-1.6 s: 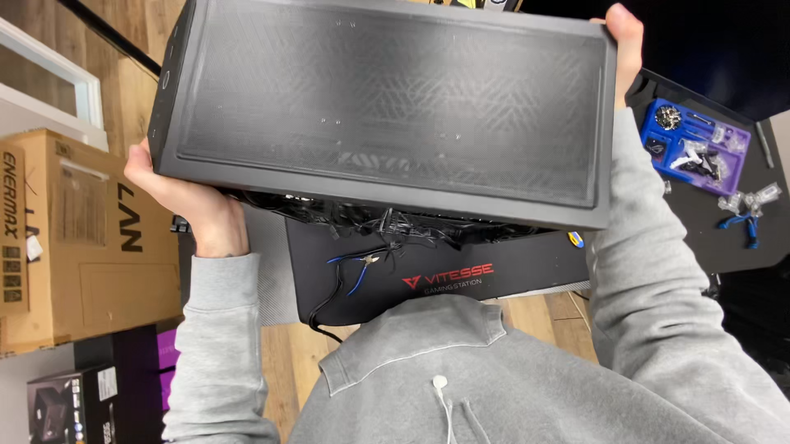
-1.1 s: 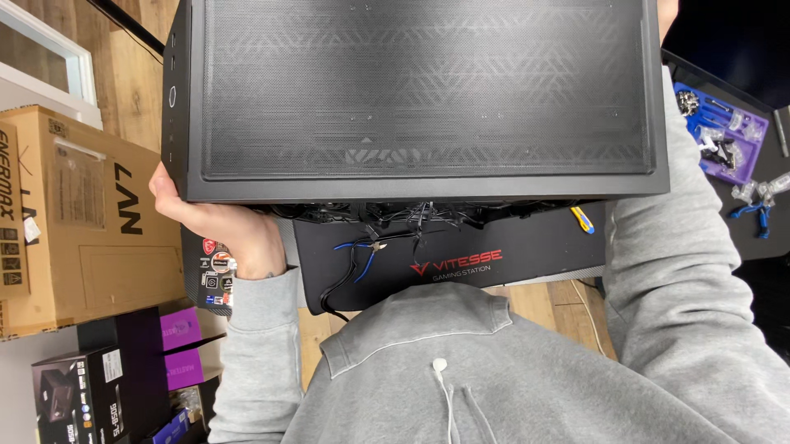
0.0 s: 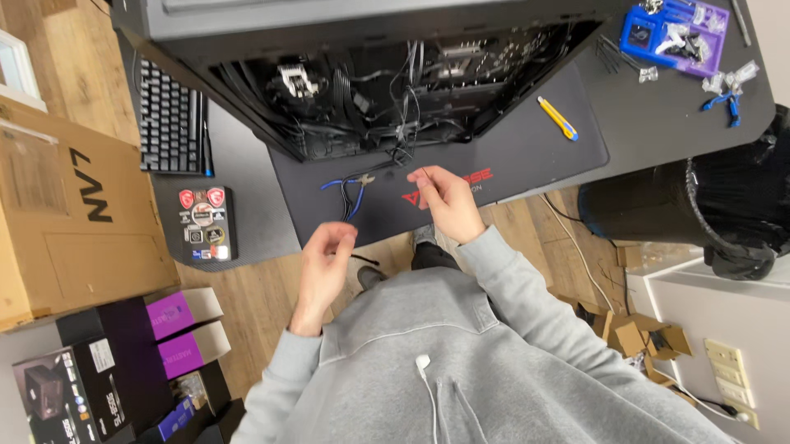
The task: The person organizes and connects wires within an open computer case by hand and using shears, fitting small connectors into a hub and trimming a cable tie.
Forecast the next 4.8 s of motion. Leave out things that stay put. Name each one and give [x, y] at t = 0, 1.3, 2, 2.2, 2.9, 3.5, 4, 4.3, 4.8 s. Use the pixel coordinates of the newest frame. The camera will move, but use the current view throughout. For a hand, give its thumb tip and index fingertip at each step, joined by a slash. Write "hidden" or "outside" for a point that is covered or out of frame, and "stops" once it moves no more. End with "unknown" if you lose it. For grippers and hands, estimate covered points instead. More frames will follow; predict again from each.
thin black cable with flat connector: [395, 154] [352, 211] [326, 211] [352, 173] [379, 154] hidden hidden hidden hidden
thin black fan cable with small plug: [410, 136] [428, 172] [442, 177] [440, 179] [438, 174] [417, 183] [397, 186] hidden hidden
bundle of black cables: [410, 80] [410, 80] [410, 80] [410, 80] [410, 80] [410, 80] [410, 80] [404, 64] [412, 75]
left hand: [351, 234]/[353, 231] [351, 245]/[369, 247] [330, 246]/[328, 243] [356, 175]/[345, 172] [394, 169]/[381, 131] [417, 248]/[423, 243] [397, 257]/[377, 276] [382, 263]/[379, 240] [342, 184]/[353, 176]
right hand: [422, 179]/[409, 179] [429, 239]/[419, 239] [446, 239]/[437, 243] [445, 246]/[437, 250] [442, 249]/[436, 254] [415, 259]/[416, 267] [428, 146]/[440, 106] [395, 57]/[408, 94] [414, 82]/[416, 117]

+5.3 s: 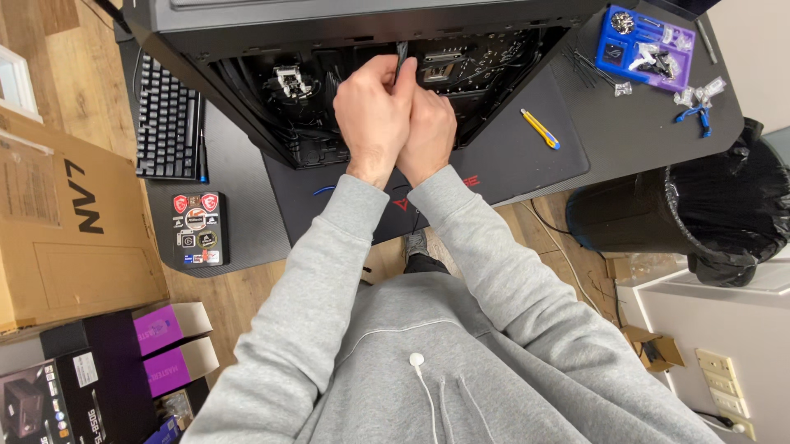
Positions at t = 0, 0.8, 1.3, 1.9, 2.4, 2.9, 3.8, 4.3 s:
bundle of black cables: [401, 68] [403, 89] [403, 107] [403, 110] [404, 113] [403, 69] stops
left hand: [409, 60]/[390, 97] [413, 65]/[418, 79] [411, 70]/[418, 101] [410, 70]/[415, 103] [409, 74]/[415, 104] [404, 101]/[383, 74] [322, 139]/[321, 120] [321, 130]/[327, 113]
right hand: [400, 100]/[404, 108] [406, 125]/[392, 140] [399, 165]/[401, 172] [433, 171]/[423, 168] [401, 211]/[393, 209] [424, 214]/[417, 213] [355, 100]/[353, 105] [351, 96]/[351, 97]

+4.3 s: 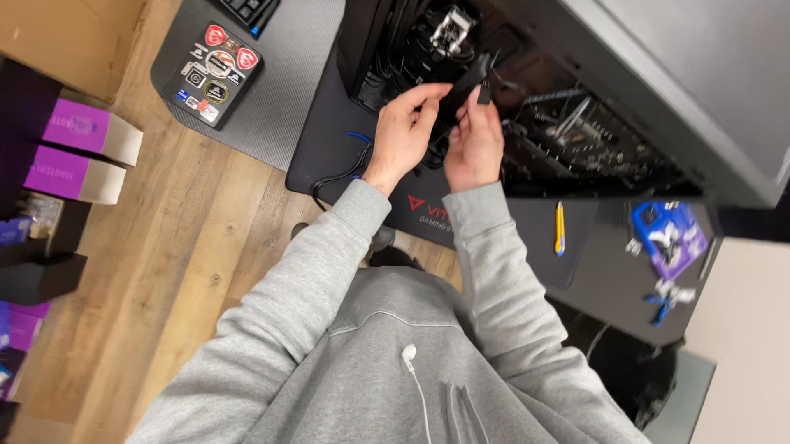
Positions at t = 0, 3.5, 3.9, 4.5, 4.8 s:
black cable with small hub plug: [484, 92] hidden hidden [436, 75] [438, 69]
left hand: [433, 99]/[449, 88] [418, 73]/[422, 69] [419, 83]/[405, 68] [444, 73]/[425, 71] [448, 67]/[438, 59]
right hand: [477, 91]/[473, 90] outside outside outside outside

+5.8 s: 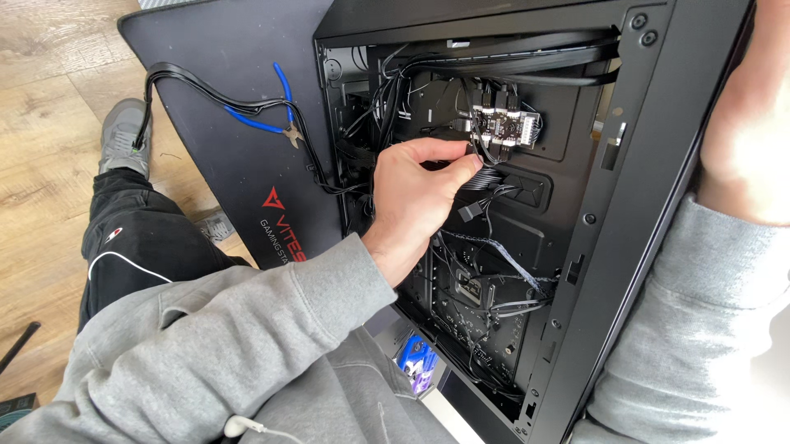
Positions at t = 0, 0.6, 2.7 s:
right hand: outside/[717, 2] outside unknown

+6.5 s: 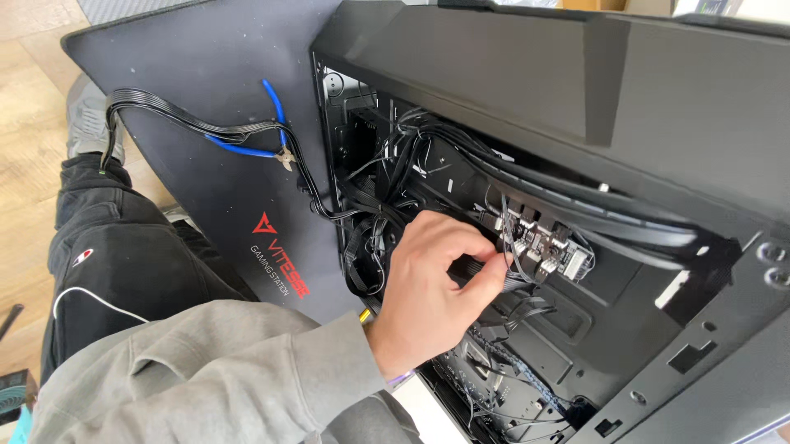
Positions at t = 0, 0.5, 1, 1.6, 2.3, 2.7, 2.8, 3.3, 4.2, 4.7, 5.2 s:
thin black cable with flat connector: hidden hidden hidden [312, 356] [346, 334] [362, 324] [363, 332] [338, 361] [343, 352] [386, 398] [403, 416]
left hand: [502, 255]/[493, 267] [502, 246]/[484, 250] [315, 266]/[323, 234] [331, 345]/[318, 351] [346, 334]/[348, 335] [364, 322]/[350, 327] [369, 330]/[355, 332] [339, 353]/[339, 357] [331, 345]/[317, 356] [361, 441]/[364, 433] [392, 433]/[370, 441]

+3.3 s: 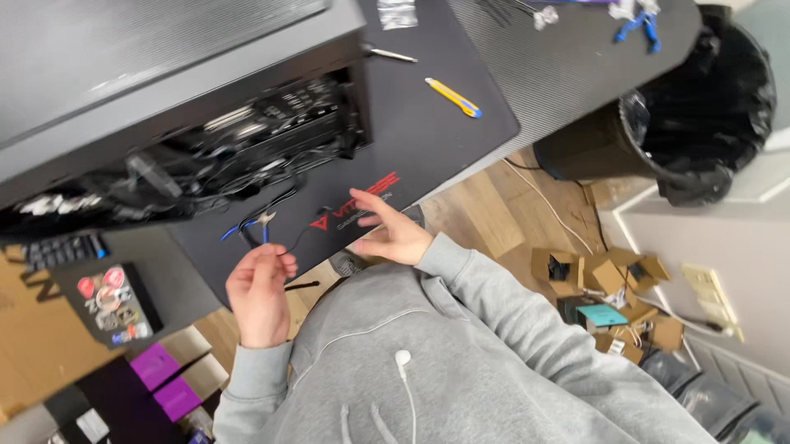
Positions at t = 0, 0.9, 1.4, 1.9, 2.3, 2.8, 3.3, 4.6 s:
thin black cable with flat connector: [296, 241] [250, 261] [240, 254] [225, 257] [159, 287] [147, 297] [147, 300] hidden
thin black fan cable with small plug: hidden hidden hidden [230, 174] [248, 179] [237, 188] [240, 188] hidden
left hand: [273, 250]/[281, 248] [252, 266]/[266, 271] [277, 269]/[284, 259] [224, 274]/[251, 278] [198, 311]/[216, 311] [193, 310]/[213, 323] [193, 307]/[215, 317] [148, 176]/[142, 174]
right hand: [360, 245]/[357, 194] [291, 259]/[277, 249] [261, 254]/[297, 242] [236, 231]/[248, 237] [237, 260]/[237, 265] [233, 263]/[235, 270] [235, 261]/[237, 270] [231, 281]/[230, 282]

